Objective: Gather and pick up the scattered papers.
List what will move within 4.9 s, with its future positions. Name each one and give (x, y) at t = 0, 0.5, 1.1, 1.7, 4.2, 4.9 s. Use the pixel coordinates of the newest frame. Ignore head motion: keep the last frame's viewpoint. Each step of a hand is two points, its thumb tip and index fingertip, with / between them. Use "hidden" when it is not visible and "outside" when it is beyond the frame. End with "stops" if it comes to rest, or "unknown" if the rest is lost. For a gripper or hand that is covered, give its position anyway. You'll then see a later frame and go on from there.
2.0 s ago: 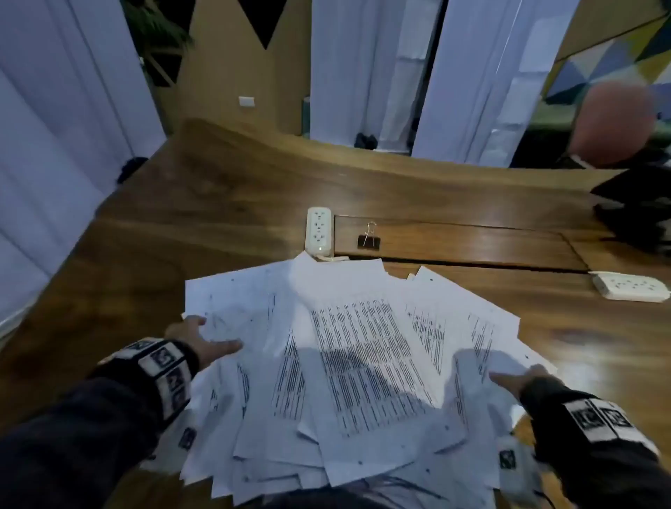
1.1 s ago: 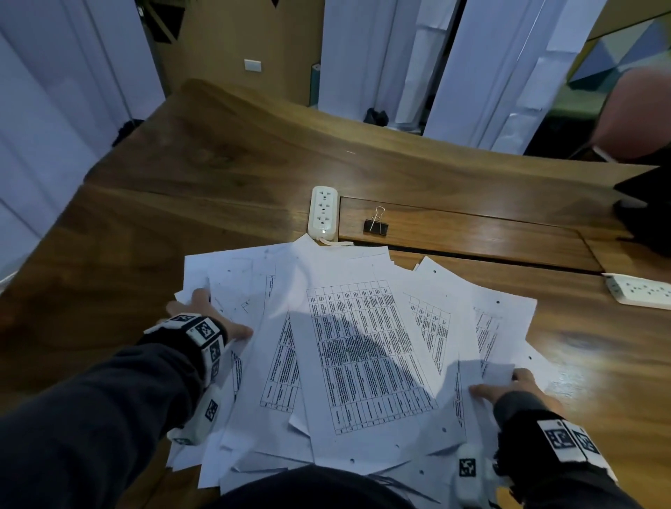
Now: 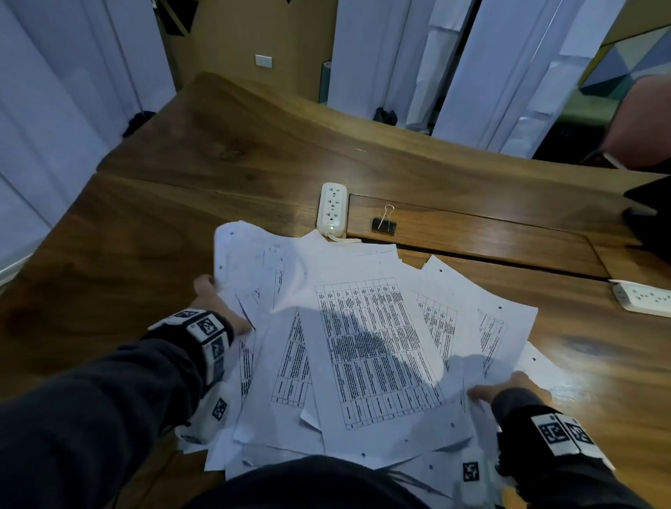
stack of printed papers: (369, 355) (365, 355) (364, 351) (357, 344) (316, 334) (323, 338)
left hand: (250, 330)/(210, 288) (255, 332)/(227, 319) (252, 340)/(231, 342) (240, 339)/(210, 333) (253, 331)/(238, 329) (267, 314)/(245, 314)
right hand: (467, 403)/(511, 395) (472, 397)/(499, 398) (489, 390)/(500, 396) (467, 378)/(481, 386) (368, 334)/(378, 327) (386, 335)/(393, 322)

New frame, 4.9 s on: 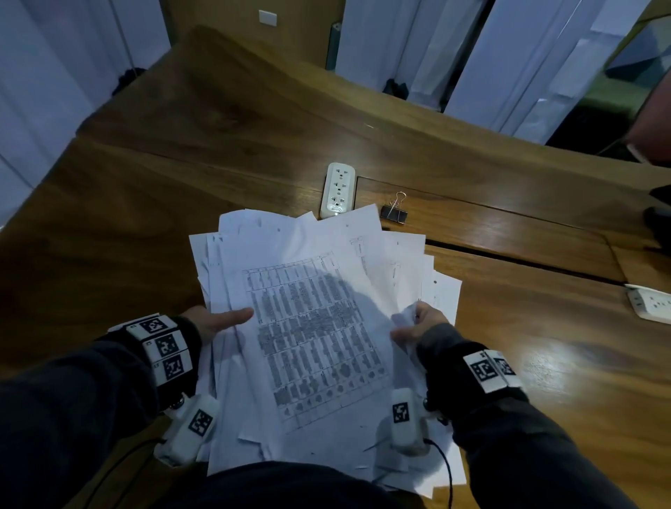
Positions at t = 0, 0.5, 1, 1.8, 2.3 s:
left hand: (263, 310)/(239, 305) (252, 325)/(240, 318) (259, 329)/(237, 323) (250, 331)/(235, 321) (250, 331)/(235, 320)
right hand: (391, 337)/(400, 325) (433, 338)/(468, 340) (400, 340)/(436, 351) (409, 336)/(421, 334) (425, 337)/(446, 332)

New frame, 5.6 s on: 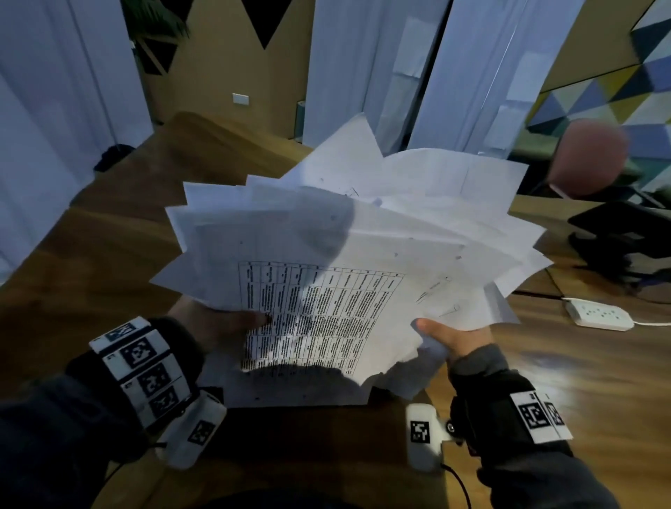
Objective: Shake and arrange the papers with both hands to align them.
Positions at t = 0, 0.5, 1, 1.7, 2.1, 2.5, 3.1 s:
stack of printed papers: hidden (355, 263) (349, 246) (359, 272) (353, 260) (350, 273) (346, 276)

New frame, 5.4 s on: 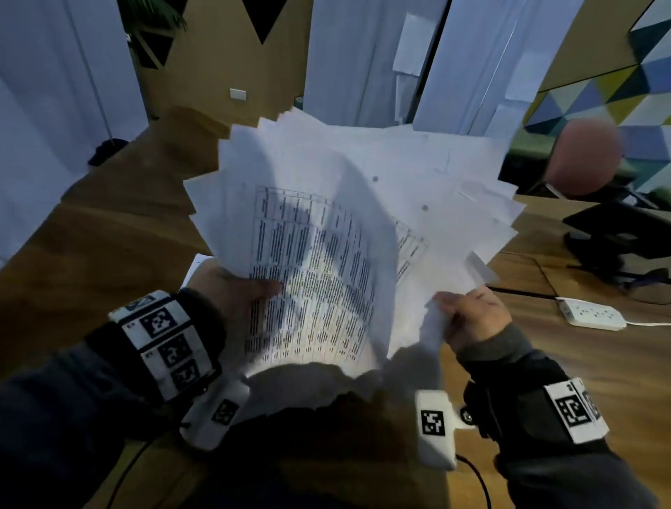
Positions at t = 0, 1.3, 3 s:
stack of printed papers: (346, 257) (357, 293) (437, 251)
left hand: (290, 294)/(274, 271) (288, 333)/(285, 305) (291, 269)/(286, 252)
right hand: (417, 295)/(427, 292) (412, 325)/(419, 318) (485, 282)/(512, 274)

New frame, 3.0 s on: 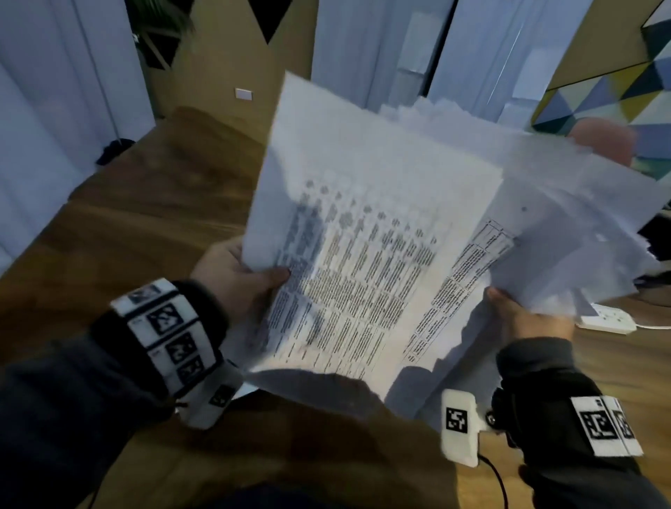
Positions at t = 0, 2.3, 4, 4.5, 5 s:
stack of printed papers: (440, 252) hidden (489, 241) (504, 233) (519, 225)
pair of loose paper sheets: (245, 390) hidden (269, 327) (300, 296) (370, 226)

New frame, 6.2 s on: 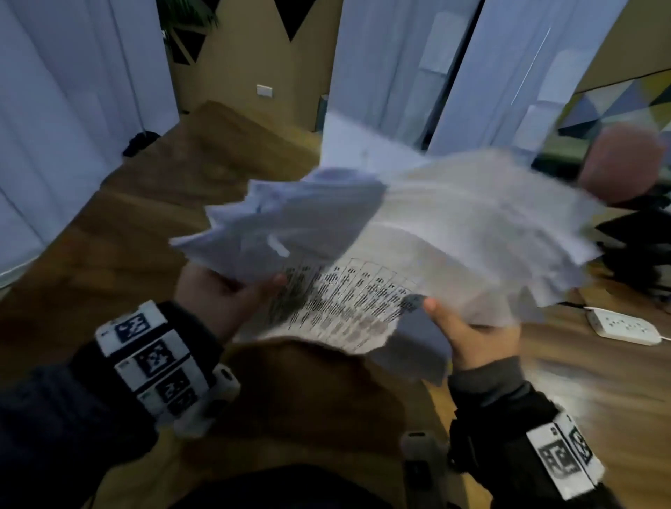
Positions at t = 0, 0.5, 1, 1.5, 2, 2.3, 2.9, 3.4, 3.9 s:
stack of printed papers: (377, 257) (382, 279) (395, 252) (404, 225) (387, 288) (382, 280) (375, 267) (368, 268) (366, 266)
left hand: (295, 279)/(283, 261) (319, 290)/(311, 247) (313, 272)/(327, 235) (351, 273)/(341, 281) (326, 316)/(316, 260) unknown
right hand: (429, 295)/(443, 294) (449, 331)/(451, 298) (467, 290)/(462, 279) (440, 269)/(457, 250) (466, 300)/(470, 263) unknown

